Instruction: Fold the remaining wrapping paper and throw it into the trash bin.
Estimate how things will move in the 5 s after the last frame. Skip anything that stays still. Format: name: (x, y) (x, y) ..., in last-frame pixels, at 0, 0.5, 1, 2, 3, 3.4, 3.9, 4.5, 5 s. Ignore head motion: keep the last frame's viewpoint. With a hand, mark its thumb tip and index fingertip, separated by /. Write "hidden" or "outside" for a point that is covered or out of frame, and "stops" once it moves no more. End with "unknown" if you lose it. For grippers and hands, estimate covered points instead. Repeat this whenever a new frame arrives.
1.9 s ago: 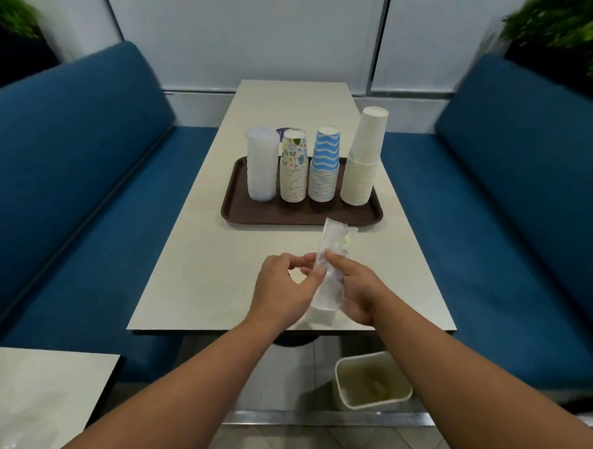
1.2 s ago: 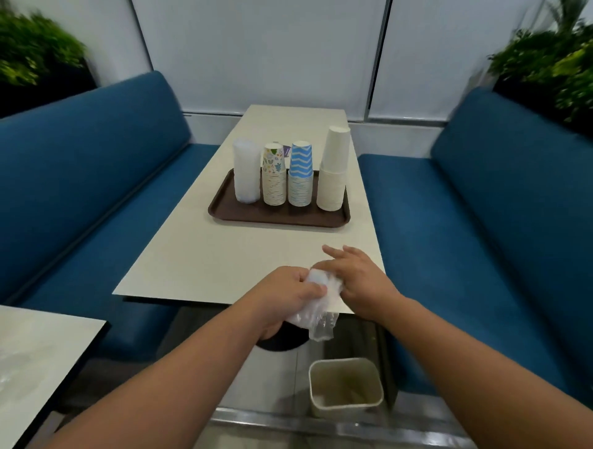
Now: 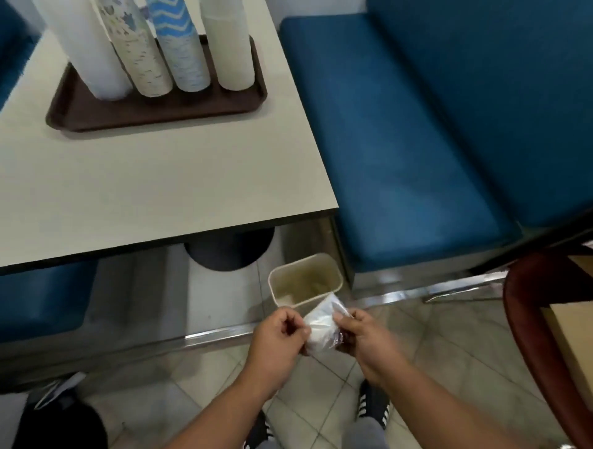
clear plastic wrapper: (323, 326) (291, 287) hidden hidden hidden hidden hidden hidden (287, 294)
long clear plastic wrapper: hidden hidden hidden outside outside outside outside (136, 159) (131, 157)
left hand: (302, 336)/(303, 333) (288, 293)/(290, 289) (295, 300)/(296, 298) (140, 350)/(140, 366) outside outside outside (136, 198)/(137, 199) (126, 170)/(136, 176)
right hand: (333, 321)/(329, 319) (333, 285)/(337, 273) (328, 281)/(333, 262) (158, 335)/(156, 318) outside outside outside (226, 187)/(211, 164) (216, 166)/(214, 163)

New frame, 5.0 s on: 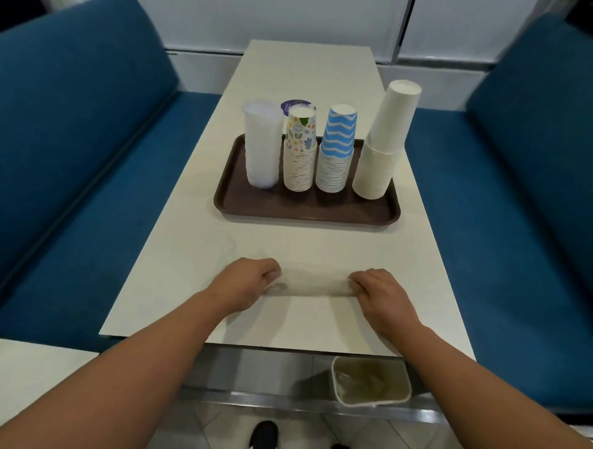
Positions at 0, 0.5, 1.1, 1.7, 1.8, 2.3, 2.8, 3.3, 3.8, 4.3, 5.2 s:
long clear plastic wrapper: (306, 280) (290, 279) (305, 283) (281, 271) (285, 270) (325, 321) (381, 343) (331, 271) (349, 352) outside outside
left hand: (276, 268)/(278, 271) (261, 241)/(247, 234) (266, 278)/(275, 281) (232, 228)/(217, 228) (256, 225)/(249, 229) (333, 366)/(334, 332) (372, 343)/(378, 342) (323, 273)/(324, 303) (353, 330)/(360, 347) outside outside
right hand: (354, 282)/(348, 275) (349, 277)/(355, 250) (355, 295)/(350, 290) (355, 266)/(353, 248) (355, 266)/(352, 249) (362, 265)/(364, 280) (333, 293)/(325, 305) (320, 264)/(305, 275) (371, 359)/(391, 272) outside outside

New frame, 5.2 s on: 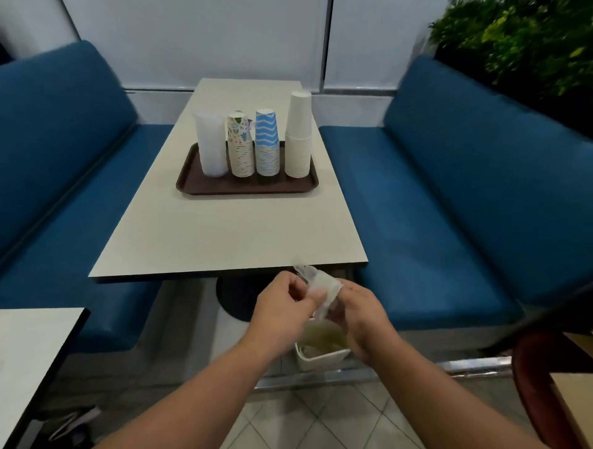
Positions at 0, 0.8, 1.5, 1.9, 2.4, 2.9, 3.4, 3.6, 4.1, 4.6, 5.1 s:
long clear plastic wrapper: (321, 286) (357, 362) (318, 354) (308, 349) stops
clear plastic wrapper with yellow label: outside outside outside outside outside outside outside (4, 389) (181, 242) (256, 184) (265, 224)
left hand: (322, 289)/(310, 292) (355, 371)/(357, 363) (317, 352)/(316, 351) (321, 346)/(323, 347) (252, 352)/(253, 350) outside outside outside (159, 265)/(159, 255) (231, 192)/(238, 195) (249, 241)/(248, 225)
right hand: (327, 288)/(312, 287) (356, 357)/(356, 356) (344, 342)/(349, 323) (341, 342)/(346, 325) (265, 340)/(266, 330) (16, 396)/(28, 379) (4, 372)/(31, 366) (40, 346)/(41, 345) (215, 222)/(217, 216) (289, 197)/(280, 186) (297, 253)/(299, 249)

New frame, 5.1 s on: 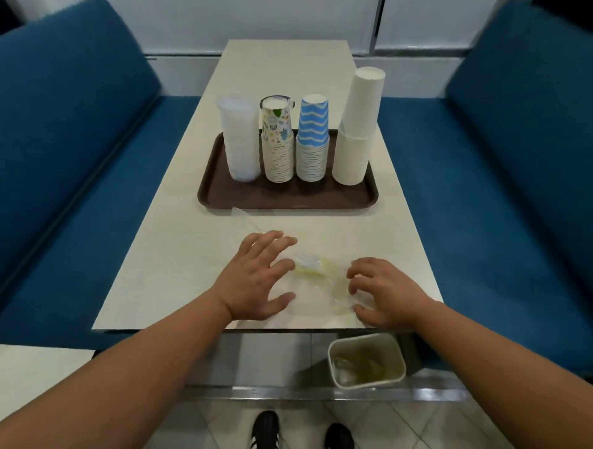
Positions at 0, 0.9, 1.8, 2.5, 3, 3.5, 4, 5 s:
clear plastic wrapper with yellow label: (312, 270) (315, 274) (314, 269) (313, 270) (311, 270) (299, 267) (328, 267) (360, 358)
left hand: (290, 292)/(288, 267) (288, 279)/(292, 280) (280, 264)/(270, 260) (297, 293)/(306, 280) (272, 278)/(271, 277) (258, 252)/(247, 261) (328, 262)/(319, 253) (376, 317)/(373, 312)
right hand: (353, 311)/(354, 300) (333, 288)/(335, 273) (347, 263)/(351, 245) (358, 256)/(383, 237) (351, 286)/(347, 280) (346, 250)/(345, 233) (343, 250)/(345, 228) (369, 293)/(350, 290)

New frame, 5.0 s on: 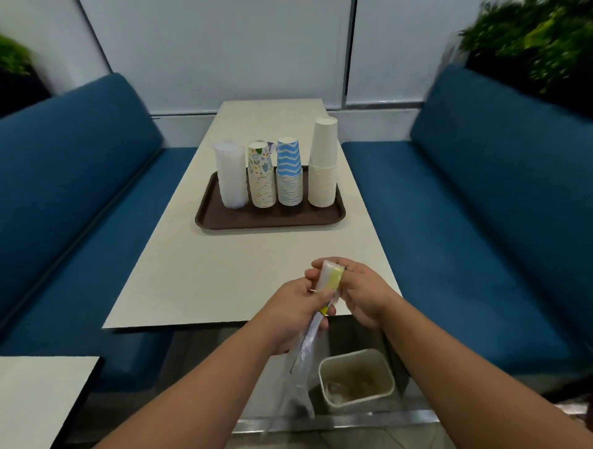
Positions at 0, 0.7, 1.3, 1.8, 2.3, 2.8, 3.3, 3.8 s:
clear plastic wrapper with yellow label: (317, 313) (302, 401) (491, 377) (432, 373) (411, 398) (393, 418) (348, 381) hidden
left hand: (332, 288)/(332, 289) (358, 343)/(362, 358) (519, 390)/(521, 391) (443, 380)/(443, 378) (408, 402)/(399, 400) (390, 429)/(386, 419) (344, 393)/(342, 392) (360, 393)/(361, 384)
right hand: (328, 274)/(312, 270) (347, 342)/(321, 296) (492, 355)/(455, 345) (442, 358)/(417, 346) (408, 411)/(387, 381) (392, 413)/(391, 413) (377, 383)/(383, 361) (372, 383)/(380, 362)

